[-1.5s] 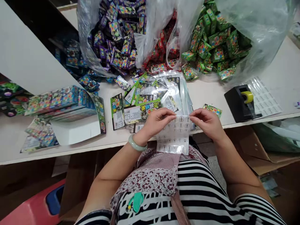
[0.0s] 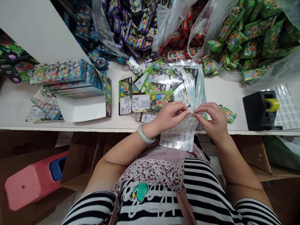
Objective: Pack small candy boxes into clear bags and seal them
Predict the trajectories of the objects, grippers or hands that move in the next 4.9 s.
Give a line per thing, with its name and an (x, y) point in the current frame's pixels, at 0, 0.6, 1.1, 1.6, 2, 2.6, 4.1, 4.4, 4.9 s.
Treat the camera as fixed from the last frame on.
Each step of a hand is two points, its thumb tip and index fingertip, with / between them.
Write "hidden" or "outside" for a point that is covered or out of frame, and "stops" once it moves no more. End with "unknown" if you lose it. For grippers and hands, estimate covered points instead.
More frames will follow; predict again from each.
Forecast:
left hand: (190, 112)/(187, 116) (189, 113)/(186, 116) (187, 110)/(185, 114) (187, 111)/(186, 113) (181, 110)/(179, 114) (181, 108)/(178, 113) (174, 109)/(170, 112) (176, 109)/(172, 112) (176, 103)/(172, 110)
right hand: (193, 113)/(194, 113) (194, 113)/(195, 114) (193, 114)/(192, 112) (189, 112)/(189, 112) (190, 111)/(190, 112) (186, 111)/(184, 106) (181, 109)/(179, 109) (178, 109)/(175, 106) (180, 109)/(171, 103)

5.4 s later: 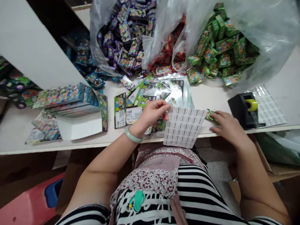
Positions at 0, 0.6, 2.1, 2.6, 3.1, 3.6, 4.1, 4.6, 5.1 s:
sheet of round seal stickers: (184, 127) (213, 116) (207, 116) stops
green candy box: hidden hidden hidden (168, 106) (162, 109) (159, 107) (168, 105) (157, 110) hidden
left hand: (171, 106)/(169, 110) (201, 91)/(199, 94) (138, 116)/(139, 108) (160, 115)/(158, 109) (153, 114)/(150, 113) (156, 117)/(152, 115) (149, 124)/(146, 101) (148, 126)/(143, 104) (143, 123)/(137, 101)
right hand: (211, 122)/(209, 114) (220, 123)/(218, 116) (229, 74)/(228, 72) (170, 99)/(172, 94) (166, 109)/(165, 94) (159, 117)/(158, 92) (170, 114)/(163, 97) (160, 124)/(153, 99) (175, 6)/outside

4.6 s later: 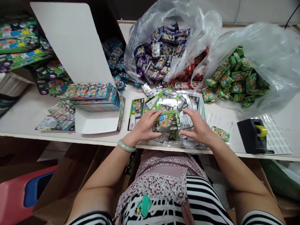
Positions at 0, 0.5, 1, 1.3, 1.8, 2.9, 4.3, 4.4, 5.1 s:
green and black printed pouch: (163, 122) (158, 120) (156, 117) (159, 117) (161, 120) (161, 123) (156, 123) (156, 124) (136, 118)
clear plastic bag of red candy boxes: (193, 56) (193, 58) (196, 54) (198, 51) (195, 53) (194, 58) stops
red candy box: hidden hidden hidden hidden hidden (197, 94) (170, 120) hidden hidden
purple candy box: (147, 91) (147, 91) (147, 91) (147, 91) (147, 91) (147, 91) (147, 91) (147, 91) (149, 84)
left hand: (163, 133)/(164, 112) (157, 129)/(160, 108) (154, 127)/(158, 108) (156, 127)/(161, 107) (158, 130)/(163, 109) (161, 134)/(161, 112) (161, 135)/(158, 114) (160, 136)/(156, 113) (148, 132)/(137, 109)
right hand: (178, 133)/(178, 110) (205, 41)/(217, 17) unknown

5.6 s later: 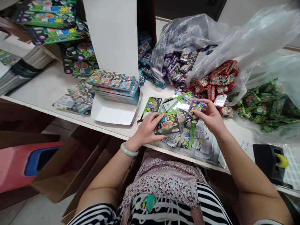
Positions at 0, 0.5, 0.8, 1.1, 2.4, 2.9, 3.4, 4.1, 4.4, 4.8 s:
green and black printed pouch: (164, 124) (173, 127) (171, 124) (169, 126) (171, 124) (168, 126) (173, 129) (177, 137) (182, 139) (189, 137)
purple candy box: (195, 111) (189, 124) hidden hidden hidden hidden hidden hidden hidden hidden
blue candy box: hidden hidden hidden hidden (175, 92) (202, 123) (204, 127) (204, 142) (201, 139) (199, 132)
left hand: (167, 136)/(165, 113) (173, 139)/(174, 116) (173, 136)/(171, 113) (170, 137)/(168, 115) (171, 138)/(171, 115) (169, 137)/(170, 114) (172, 141)/(174, 118) (173, 149)/(181, 127) (177, 151)/(185, 129) (188, 151)/(188, 126)
right hand: (193, 112)/(197, 100) (186, 127)/(186, 114) (184, 122)/(181, 116) (164, 88)/(162, 86) (176, 92)/(177, 94) (201, 120)/(195, 119) (201, 135)/(203, 121) (202, 152)/(196, 137) (199, 148)/(193, 133) (197, 143)/(198, 130)

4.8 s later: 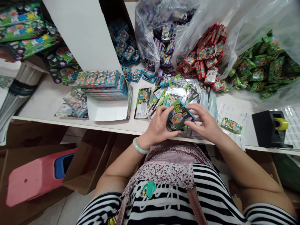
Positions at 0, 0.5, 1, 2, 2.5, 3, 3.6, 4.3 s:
green and black printed pouch: (177, 117) (182, 134) (177, 138) (176, 137) (179, 137) (180, 133) stops
blue candy box: (187, 111) (187, 115) (177, 119) (177, 123) hidden hidden hidden hidden
left hand: (180, 131)/(174, 107) (178, 129)/(175, 112) (171, 118)/(169, 120) (171, 124)/(172, 124) (176, 126)/(178, 123) (174, 119)/(175, 117) (175, 119)/(177, 117) (174, 120)/(174, 118)
right hand: (186, 122)/(185, 109) (193, 120)/(197, 113) (187, 118)/(184, 119) (184, 129)/(184, 126) (184, 126)/(182, 126) (242, 109)/(239, 107) (248, 113)/(244, 113) (249, 115)/(244, 114)

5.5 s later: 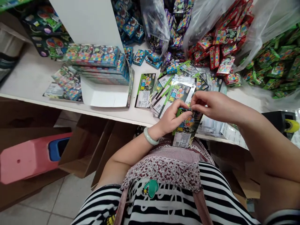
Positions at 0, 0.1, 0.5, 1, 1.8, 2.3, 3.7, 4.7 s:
green and black printed pouch: (186, 128) (186, 128) (185, 128) (68, 34) (86, 49) stops
green and black printed pouch: hidden hidden (173, 101) (173, 101) (174, 102) (172, 99) (177, 114) (185, 96)
left hand: (191, 113)/(188, 110) (194, 115)/(187, 110) (188, 117)/(183, 107) (57, 61)/(48, 42) (178, 115)/(169, 95) (169, 106)/(162, 94) (171, 108)/(172, 110) (175, 92)/(174, 92)
right hand: (189, 108)/(193, 109) (189, 108)/(193, 109) (186, 110)/(188, 109) (195, 99)/(194, 99) (175, 97)/(176, 82) (176, 104)/(170, 96) (196, 109)/(192, 104) (187, 112)/(186, 99)

